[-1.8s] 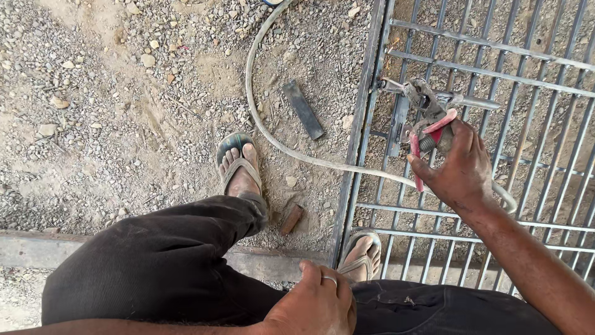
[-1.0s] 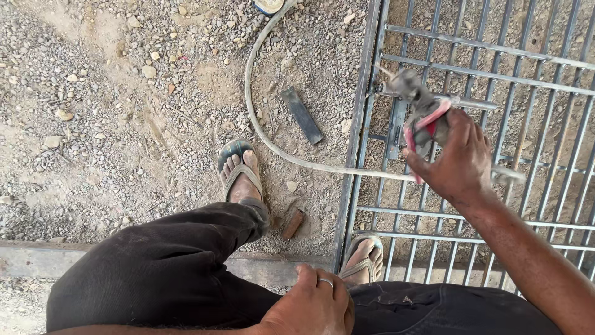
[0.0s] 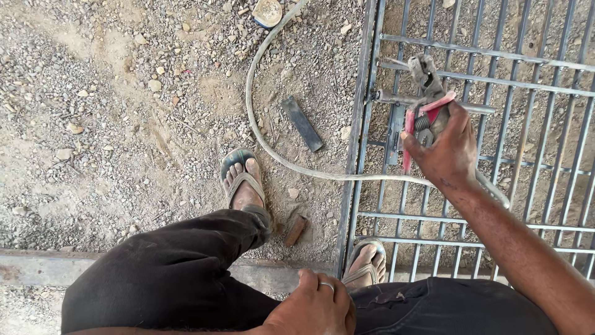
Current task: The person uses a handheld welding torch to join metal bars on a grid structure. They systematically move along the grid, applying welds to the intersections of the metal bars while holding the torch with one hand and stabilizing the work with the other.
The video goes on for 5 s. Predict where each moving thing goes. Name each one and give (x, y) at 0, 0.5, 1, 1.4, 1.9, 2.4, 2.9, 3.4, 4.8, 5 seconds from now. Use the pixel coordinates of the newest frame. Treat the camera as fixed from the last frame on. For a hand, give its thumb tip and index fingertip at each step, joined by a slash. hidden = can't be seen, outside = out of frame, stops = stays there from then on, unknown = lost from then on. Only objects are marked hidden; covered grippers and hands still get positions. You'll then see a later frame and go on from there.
red-handled welding electrode holder: (431, 100) (431, 99) (431, 97) (432, 101) (422, 120) (419, 119) (417, 118) (417, 120) (415, 125) (415, 126)
left hand: (330, 321)/(338, 302) (338, 314)/(335, 296) (342, 316)/(334, 294) (335, 321)/(336, 304) (333, 322)/(336, 301) (342, 325)/(337, 304) (340, 325)/(338, 303) (339, 325)/(341, 299) (338, 323)/(340, 299) (334, 324)/(337, 302)
right hand: (406, 142)/(449, 106) (404, 136)/(444, 101) (403, 134)/(444, 97) (407, 140)/(448, 105) (403, 161)/(443, 123) (405, 161)/(435, 121) (402, 160)/(433, 118) (403, 160)/(434, 119) (401, 161)/(429, 122) (400, 163)/(431, 126)

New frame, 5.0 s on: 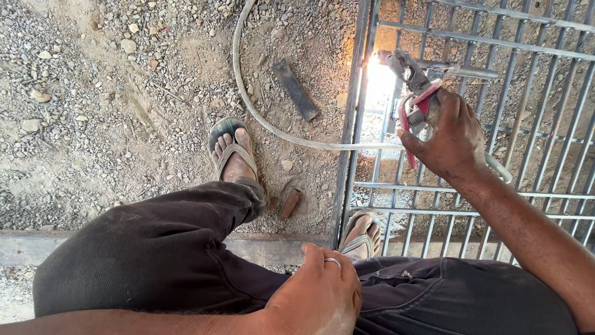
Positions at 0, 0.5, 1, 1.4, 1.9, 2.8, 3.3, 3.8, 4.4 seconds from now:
red-handled welding electrode holder: (421, 95) (458, 83) (450, 119) (397, 145) (396, 140) (394, 135) (393, 137) stops
left hand: (335, 302)/(337, 279) (336, 310)/(337, 278) (324, 290)/(340, 271) (361, 319)/(364, 296) (348, 322)/(352, 300) (344, 312)/(341, 295) stops
right hand: (404, 136)/(438, 94) (426, 122)/(475, 88) (424, 155)/(473, 119) (397, 178)/(410, 140) (396, 172)/(407, 135) (396, 170)/(405, 128) (395, 169)/(404, 130) (391, 173)/(399, 131) (394, 171)/(397, 128)

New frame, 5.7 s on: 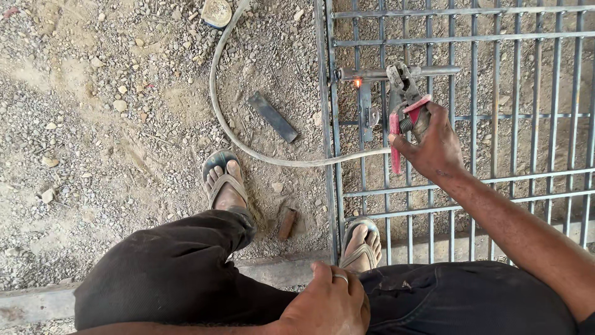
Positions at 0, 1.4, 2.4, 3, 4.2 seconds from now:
red-handled welding electrode holder: (409, 108) (412, 103) (415, 103) (416, 102) (427, 132)
left hand: (349, 313)/(352, 295) (345, 309)/(345, 291) (341, 310)/(344, 290) (342, 310)/(342, 292) (346, 320)/(346, 282)
right hand: (393, 141)/(434, 106) (392, 137)/(428, 104) (395, 135)/(430, 104) (394, 134)/(435, 102) (409, 167)/(448, 126)

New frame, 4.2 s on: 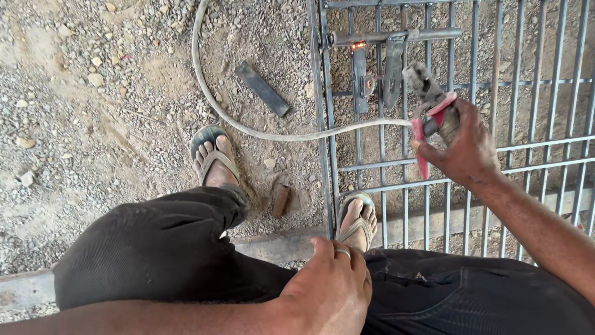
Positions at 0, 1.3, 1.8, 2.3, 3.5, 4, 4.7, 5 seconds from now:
red-handled welding electrode holder: (437, 110) (364, 136) (362, 134) (363, 135) (365, 134) (365, 137) stops
left hand: (352, 305)/(352, 267) (352, 301)/(351, 279) (354, 296)/(351, 274) (353, 293)/(351, 271) (353, 289)/(349, 269) (351, 290)/(347, 269) stops
right hand: (417, 147)/(460, 102) (377, 171)/(370, 128) (374, 172)/(365, 128) (376, 171)/(366, 127) (376, 172)/(371, 128) (377, 173)/(371, 131) (380, 173)/(372, 132) (382, 169)/(372, 131)

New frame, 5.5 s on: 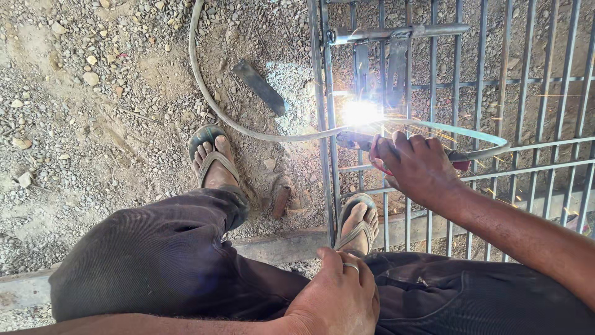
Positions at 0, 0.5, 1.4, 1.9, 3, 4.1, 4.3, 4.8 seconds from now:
red-handled welding electrode holder: (377, 146) (431, 115) (516, 139) (495, 129) (494, 121) (499, 129) (498, 130) (487, 123)
left hand: (356, 309)/(355, 285) (350, 305)/(356, 276) (311, 288)/(334, 243) (238, 135)/(227, 88) (185, 79)/(166, 36) (209, 79)/(186, 35) stops
right hand: (392, 180)/(381, 137) (416, 151)/(453, 115) (515, 131)/(509, 137) (501, 122)/(487, 126) (483, 129)/(484, 130) (500, 131)/(484, 135) (500, 132)/(481, 134) (482, 128)/(472, 131)

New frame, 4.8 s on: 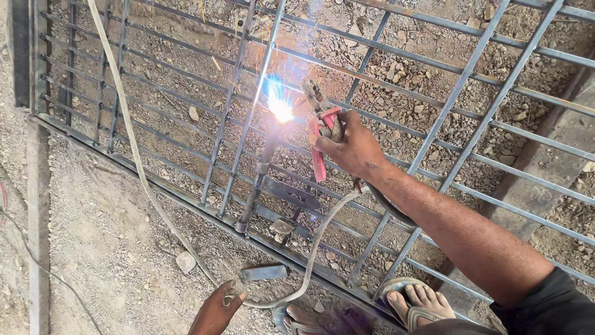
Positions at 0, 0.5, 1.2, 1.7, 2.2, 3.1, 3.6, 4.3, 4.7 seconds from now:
right hand: (316, 141)/(341, 120) (317, 146)/(341, 123) (323, 143)/(345, 128) (322, 146)/(345, 128) (320, 146)/(343, 131) (320, 145)/(341, 125) (313, 146)/(338, 125) (308, 152)/(335, 126) (313, 146)/(337, 123)

